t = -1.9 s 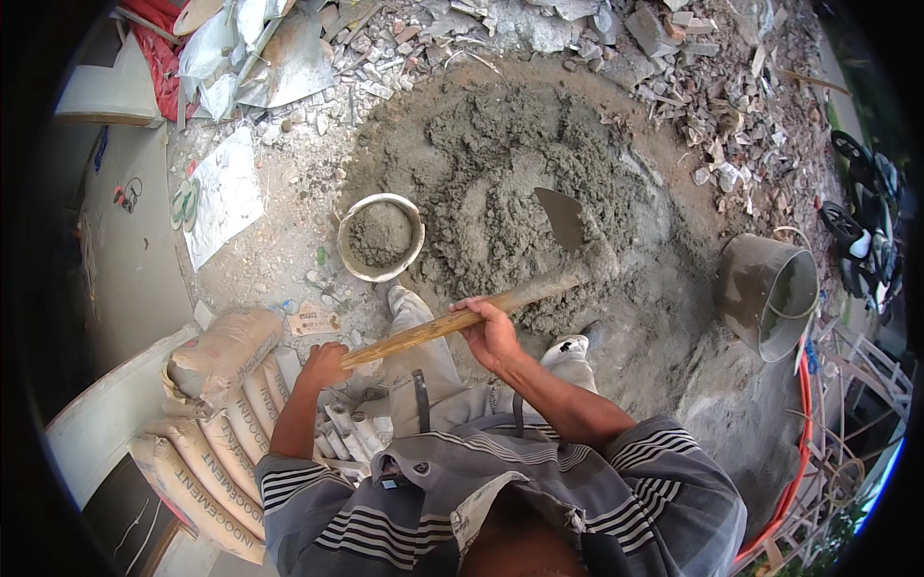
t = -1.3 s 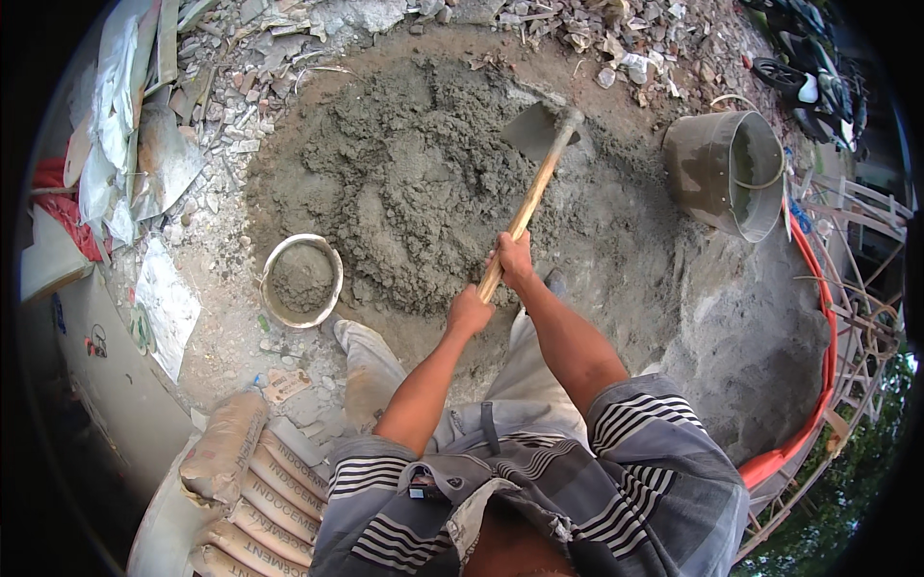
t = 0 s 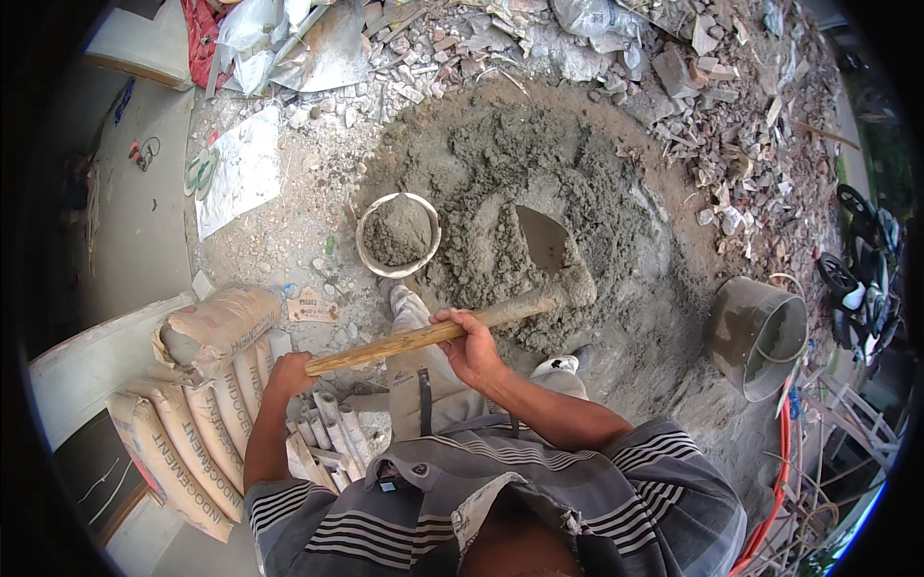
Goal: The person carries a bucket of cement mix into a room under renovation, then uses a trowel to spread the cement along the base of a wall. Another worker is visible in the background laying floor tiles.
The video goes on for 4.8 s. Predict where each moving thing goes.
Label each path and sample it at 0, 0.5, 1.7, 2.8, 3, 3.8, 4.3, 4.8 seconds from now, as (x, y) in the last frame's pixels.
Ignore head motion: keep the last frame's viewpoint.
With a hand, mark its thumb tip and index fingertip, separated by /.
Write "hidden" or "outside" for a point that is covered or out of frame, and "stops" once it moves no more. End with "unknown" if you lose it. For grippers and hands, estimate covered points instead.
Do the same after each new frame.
hoe with wooden handle: (491, 314) (577, 300) (591, 292) (583, 278) (593, 286) (593, 286) hidden hidden
white bucket of cement mix: (399, 234) (399, 234) (399, 234) (399, 234) (399, 234) (388, 236) (398, 231) (377, 144)
left hand: (314, 375)/(309, 367) (477, 387)/(462, 363) (409, 371)/(394, 350) (405, 370)/(390, 353) (401, 368)/(386, 352) (377, 336)/(367, 320) (251, 334)/(267, 345) (195, 293)/(208, 300)
right hand: (456, 312)/(454, 314) (568, 321)/(566, 320) (620, 332)/(620, 339) (580, 286)/(598, 288) (463, 254)/(475, 260) (395, 231)/(409, 236) (426, 202)/(430, 218) (417, 126)/(413, 142)

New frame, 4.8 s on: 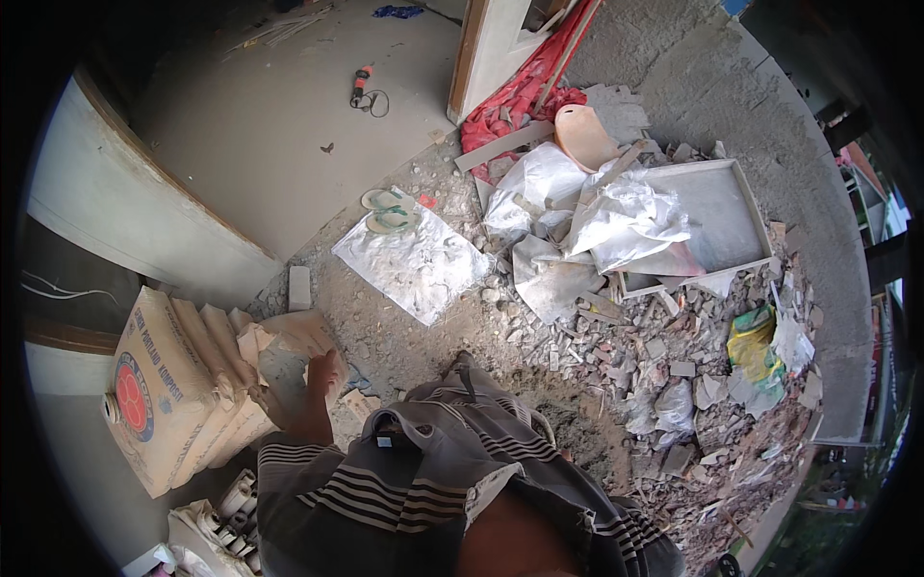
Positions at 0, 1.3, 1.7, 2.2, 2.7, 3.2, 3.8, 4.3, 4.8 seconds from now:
white bucket of cement mix: (540, 427) (454, 200) (406, 133) (362, 91) (318, 65) (277, 51) (243, 38) (230, 37) (223, 30)
left hand: (332, 349)/(334, 363) (250, 187)/(251, 199) (185, 169)/(186, 182) (165, 154)/(165, 168) (140, 121)/(140, 133) (124, 119)/(123, 132) (118, 115)/(118, 128) (123, 83)/(119, 93) (124, 79)/(123, 87)
right hand: (567, 447)/(558, 453) (485, 197)/(487, 212) (440, 116)/(428, 127) (390, 72)/(382, 84) (341, 47)/(335, 55) (296, 34)/(290, 41) (258, 22)/(253, 26) (242, 24)/(238, 27) (231, 21)/(227, 24)

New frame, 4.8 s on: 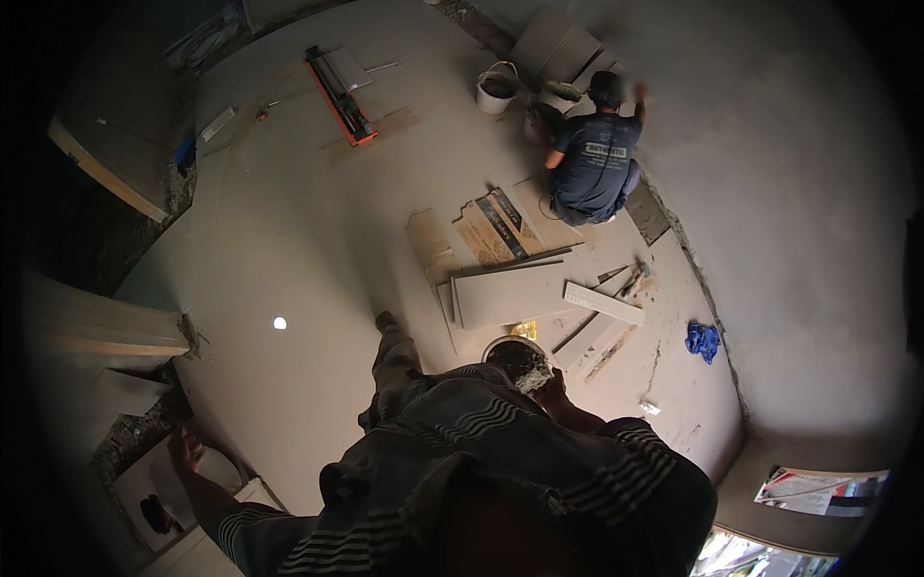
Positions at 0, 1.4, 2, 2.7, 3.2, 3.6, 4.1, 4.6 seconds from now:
white bucket of cement mix: (517, 365) (459, 158) (469, 103) (478, 71) (464, 52) (462, 34) (477, 33) (481, 43)
left hand: (180, 424)/(187, 431) (253, 57)/(245, 69) (327, 6)/(317, 16) outside outside outside outside outside
right hand: (554, 369)/(546, 382) (490, 181)/(476, 184) (487, 123)/(477, 127) (494, 85)/(489, 91) (480, 65)/(474, 65) (475, 49)/(469, 47) (478, 46)/(473, 46) (482, 53)/(475, 57)

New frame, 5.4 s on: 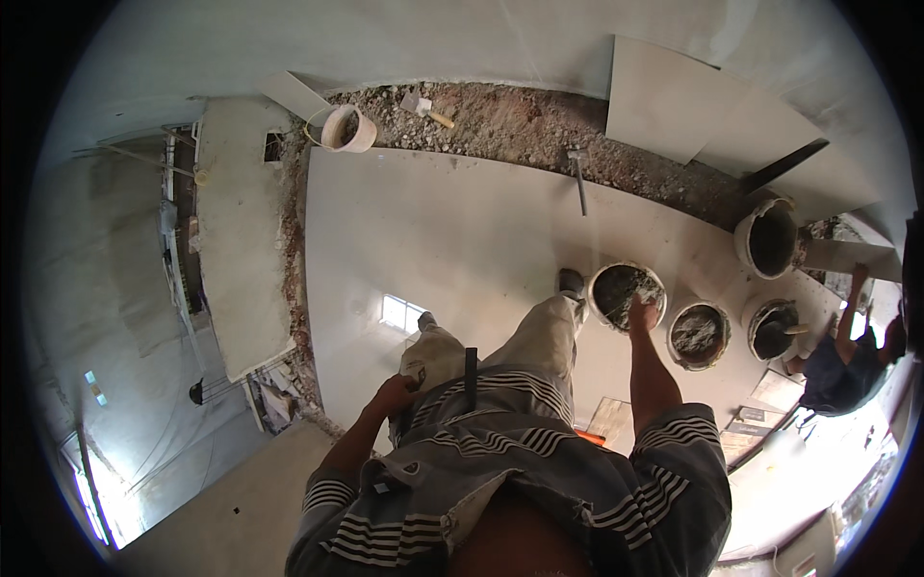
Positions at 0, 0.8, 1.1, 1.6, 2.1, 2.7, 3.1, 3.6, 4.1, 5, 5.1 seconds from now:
white bucket of cement mix: (627, 296) (564, 296) hidden hidden hidden hidden hidden hidden hidden hidden hidden
large white tile: (293, 95) (293, 95) (293, 95) (293, 95) (293, 95) (293, 95) (293, 95) (291, 96) (294, 99) (288, 110) (279, 113)
left hand: (423, 396)/(415, 385) (369, 350)/(379, 344) (342, 326)/(353, 322) (294, 285)/(301, 281) (264, 266)/(270, 265) (265, 262)/(272, 262) (268, 258)/(274, 262) (269, 258)/(276, 263) (269, 254)/(277, 260) (263, 242)/(270, 248) (262, 239)/(268, 245)
right hand: (632, 293)/(643, 297) (496, 287)/(508, 285) (412, 248)/(426, 248) (347, 158)/(355, 162) (289, 119)/(296, 117) (282, 89)/(287, 75) (289, 88)/(291, 70) (290, 84)/(291, 69) (290, 85)/(294, 72) (280, 101)/(283, 101) (271, 104)/(274, 104)

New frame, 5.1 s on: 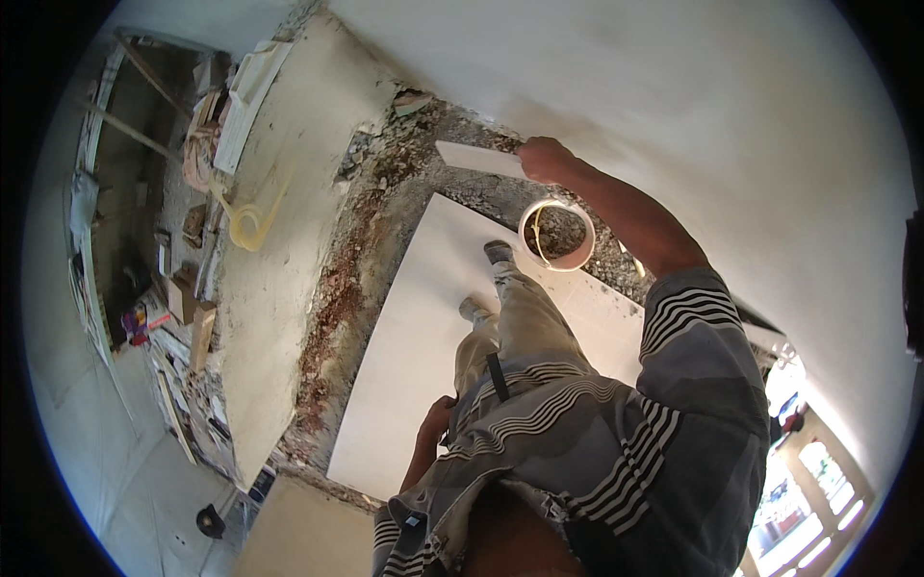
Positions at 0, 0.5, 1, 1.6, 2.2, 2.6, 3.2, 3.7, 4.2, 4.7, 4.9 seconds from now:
large white tile: (491, 162) (592, 212) (678, 308) (699, 325) (707, 306) (717, 299) (718, 293) stops
left hand: (465, 406)/(459, 404) (449, 386)/(448, 386) (477, 386)/(473, 381) (545, 416)/(534, 406) (558, 457)/(551, 454) (539, 461)/(533, 457) (529, 456)/(522, 451) (514, 344)/(511, 344) (510, 255)/(490, 254) (513, 243)/(508, 241) (517, 243)/(507, 238)
right hand: (532, 166)/(529, 164) (662, 278)/(663, 266) (722, 357)/(722, 353) (731, 353)/(731, 350) (741, 326)/(737, 326) (753, 316)/(750, 313) (755, 315)/(761, 306) (678, 317)/(689, 311) (627, 301)/(631, 308) (598, 280)/(615, 278) (593, 284)/(609, 274)

